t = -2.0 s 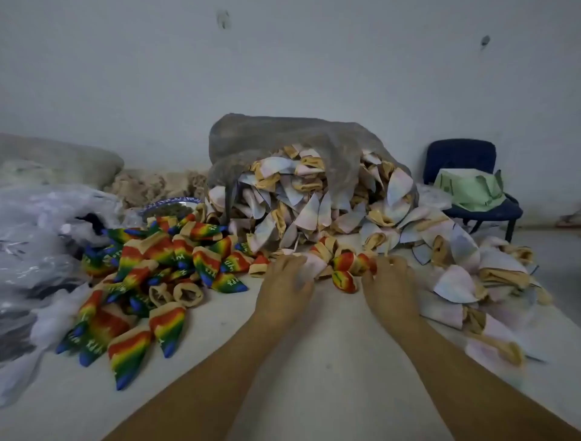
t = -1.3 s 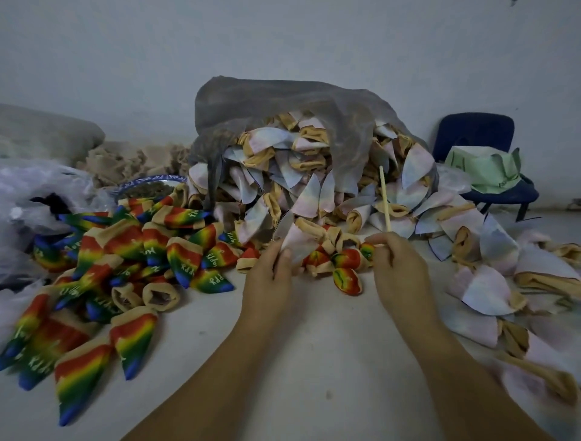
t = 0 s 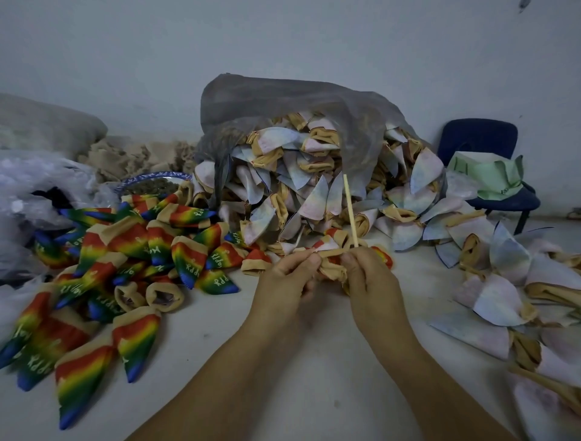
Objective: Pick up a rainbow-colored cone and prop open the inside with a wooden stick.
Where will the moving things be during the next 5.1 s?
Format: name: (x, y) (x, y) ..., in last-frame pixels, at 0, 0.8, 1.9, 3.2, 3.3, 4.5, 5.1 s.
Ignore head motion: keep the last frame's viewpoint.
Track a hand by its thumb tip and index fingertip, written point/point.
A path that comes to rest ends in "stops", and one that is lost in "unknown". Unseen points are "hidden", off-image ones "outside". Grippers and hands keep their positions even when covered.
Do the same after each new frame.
rainbow fabric cone with pale lining: (329, 262) (329, 272) (326, 260) (243, 249) (241, 248) (255, 261) (277, 222)
thin wooden stick: (353, 232) (352, 264) (354, 269) (286, 266) (284, 271) (279, 280) (304, 255)
left hand: (316, 257)/(324, 249) (323, 254)/(338, 266) (309, 247)/(332, 252) (244, 227)/(252, 216) (240, 226)/(247, 216) (264, 235)/(260, 240) (291, 232)/(309, 235)
right hand: (345, 254)/(337, 265) (344, 250)/(328, 261) (344, 251)/(330, 252) (305, 290)/(287, 260) (303, 292)/(285, 263) (296, 294)/(280, 262) (309, 276)/(299, 255)

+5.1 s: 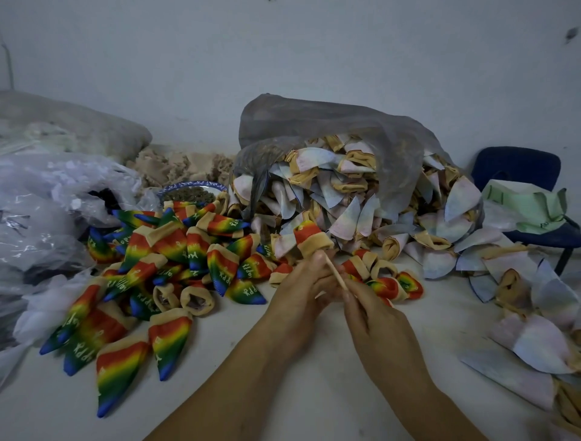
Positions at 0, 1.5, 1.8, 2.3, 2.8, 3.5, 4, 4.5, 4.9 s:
rainbow fabric cone with pale lining: (312, 239) (290, 271) (293, 265) (296, 268) (306, 265) (297, 262) (292, 259) (283, 252) (294, 252)
thin wooden stick: (336, 275) (312, 290) (320, 290) (322, 292) (331, 286) (324, 289) (316, 294) (317, 286) (317, 289)
left hand: (327, 251)/(341, 255) (293, 242)/(316, 258) (305, 250)/(317, 258) (310, 252)/(333, 279) (298, 237)/(325, 252) (285, 236)/(303, 264) (271, 240)/(302, 270) (263, 241)/(275, 236) (282, 242)/(294, 254)
right hand: (341, 296)/(330, 273) (327, 305)/(318, 294) (336, 300)/(328, 294) (331, 304)/(316, 300) (344, 298)/(349, 317) (336, 301)/(339, 314) (324, 302)/(315, 325) (333, 298)/(326, 306) (329, 301)/(325, 316)

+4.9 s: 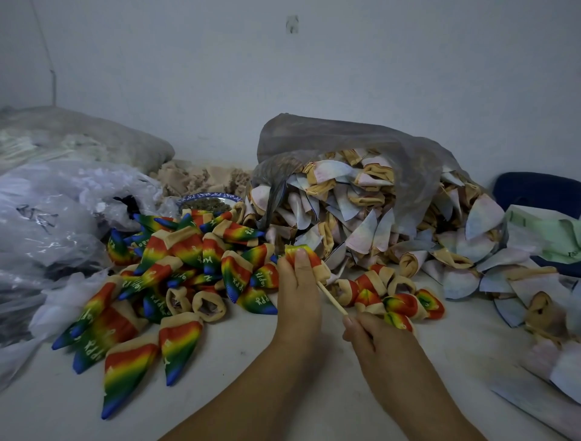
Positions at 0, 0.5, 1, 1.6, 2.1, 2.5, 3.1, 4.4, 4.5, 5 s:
rainbow fabric cone with pale lining: (309, 261) (317, 257) (313, 260) (320, 257) (315, 263) (320, 274) (336, 269) (321, 262) (319, 260) (313, 274)
thin wooden stick: (332, 299) (336, 299) (342, 297) (346, 293) (343, 294) (357, 305) (362, 300) (361, 291) (360, 291) (357, 296)
left hand: (298, 250)/(309, 263) (313, 247)/(333, 263) (307, 250)/(327, 275) (322, 253)/(336, 277) (323, 258)/(332, 289) (330, 269)/(329, 303) (351, 277)/(357, 309) (338, 267)/(354, 281) (336, 267)/(345, 269) (314, 253)/(331, 252)
right hand: (344, 312)/(339, 329) (339, 308)/(326, 324) (354, 307)/(350, 332) (357, 304)/(350, 327) (354, 305)/(347, 326) (374, 317)/(374, 341) (365, 304)/(355, 310) (367, 304)/(357, 299) (372, 304)/(361, 301) (377, 308)/(367, 295)

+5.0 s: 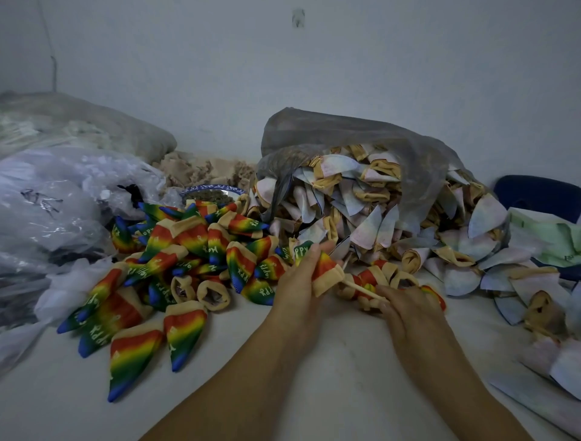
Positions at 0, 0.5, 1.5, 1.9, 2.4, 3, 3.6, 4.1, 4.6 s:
rainbow fabric cone with pale lining: (319, 266) (308, 273) (319, 278) (322, 272) (337, 258) (335, 255) (329, 259) (323, 252) (328, 257)
thin wooden stick: (361, 290) (346, 299) (347, 306) (340, 306) (376, 287) (369, 295) (368, 292) (360, 283) (373, 288)
left hand: (320, 245)/(337, 246) (298, 237)/(319, 256) (321, 248)/(339, 268) (313, 247)/(354, 270) (341, 262)/(353, 272) (336, 257)/(341, 264) (333, 254)/(344, 255) (323, 246)/(327, 268) (340, 252)/(344, 267)
right hand: (381, 301)/(371, 289) (363, 305)/(360, 314) (359, 315)/(357, 336) (348, 312)/(341, 333) (390, 300)/(383, 288) (375, 295)/(371, 310) (378, 301)/(380, 325) (374, 288)/(371, 322) (387, 296)/(390, 318)

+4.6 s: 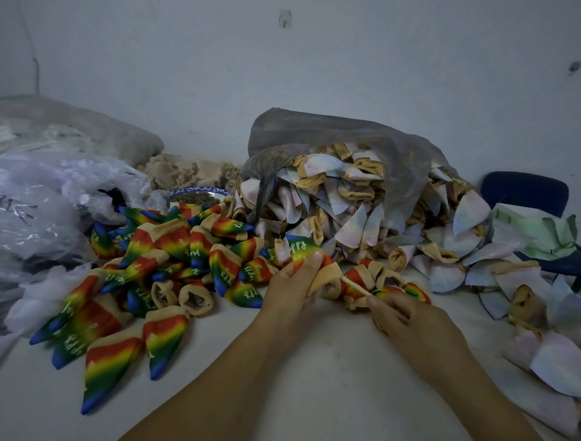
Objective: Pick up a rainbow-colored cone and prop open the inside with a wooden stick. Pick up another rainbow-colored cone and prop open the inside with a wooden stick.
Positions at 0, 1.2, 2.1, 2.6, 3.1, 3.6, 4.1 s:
rainbow fabric cone with pale lining: (310, 257) (304, 257) (185, 241) stops
thin wooden stick: (356, 287) (354, 281) (357, 266) (367, 260) (389, 249) (398, 245) (389, 246)
rainbow fabric cone with pale lining: (301, 230) (301, 230) (301, 230) (299, 237) (355, 263) (375, 291) (372, 284)
left hand: (322, 252)/(329, 267) (314, 256)/(324, 253) (262, 221)/(280, 228) (301, 261)/(295, 240) (313, 255)/(336, 256) (369, 293)/(377, 277) (355, 281)/(366, 277)
right hand: (370, 295)/(374, 317) (371, 295)/(369, 308) (380, 293)/(374, 309) (390, 288)/(380, 312) (391, 277)/(374, 291) (386, 276)/(372, 287) (370, 286)/(369, 288)

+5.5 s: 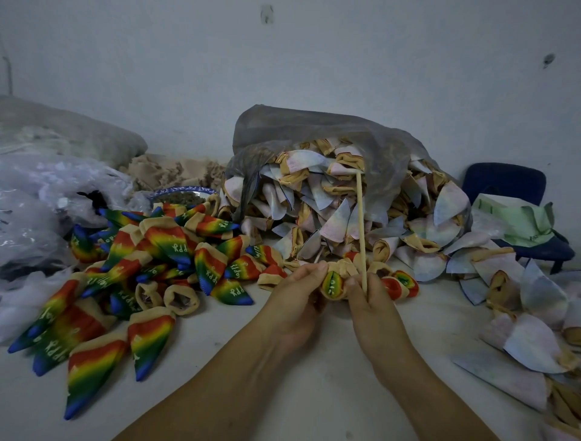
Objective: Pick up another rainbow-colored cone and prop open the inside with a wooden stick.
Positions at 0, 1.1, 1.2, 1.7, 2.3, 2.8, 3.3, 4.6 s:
thin wooden stick: (362, 238) (374, 232) (363, 237) (364, 233) (337, 241) (346, 242) (336, 245) (381, 253)
rainbow fabric cone with pale lining: (337, 282) (353, 287) (351, 288) (351, 276) (341, 276) (347, 274) (333, 277) (339, 271)
left hand: (331, 266)/(338, 267) (343, 282)/(349, 288) (338, 284)/(347, 288) (348, 280)/(354, 259) (329, 265)/(339, 272) (348, 277)/(355, 265) (324, 264)/(336, 271) (313, 261)/(324, 266)
right hand: (347, 276)/(340, 285) (364, 268)/(358, 282) (357, 270)/(353, 284) (357, 271)/(350, 277) (345, 277)/(349, 273) (352, 276)/(348, 279) (341, 283)/(349, 278) (353, 280)/(354, 286)

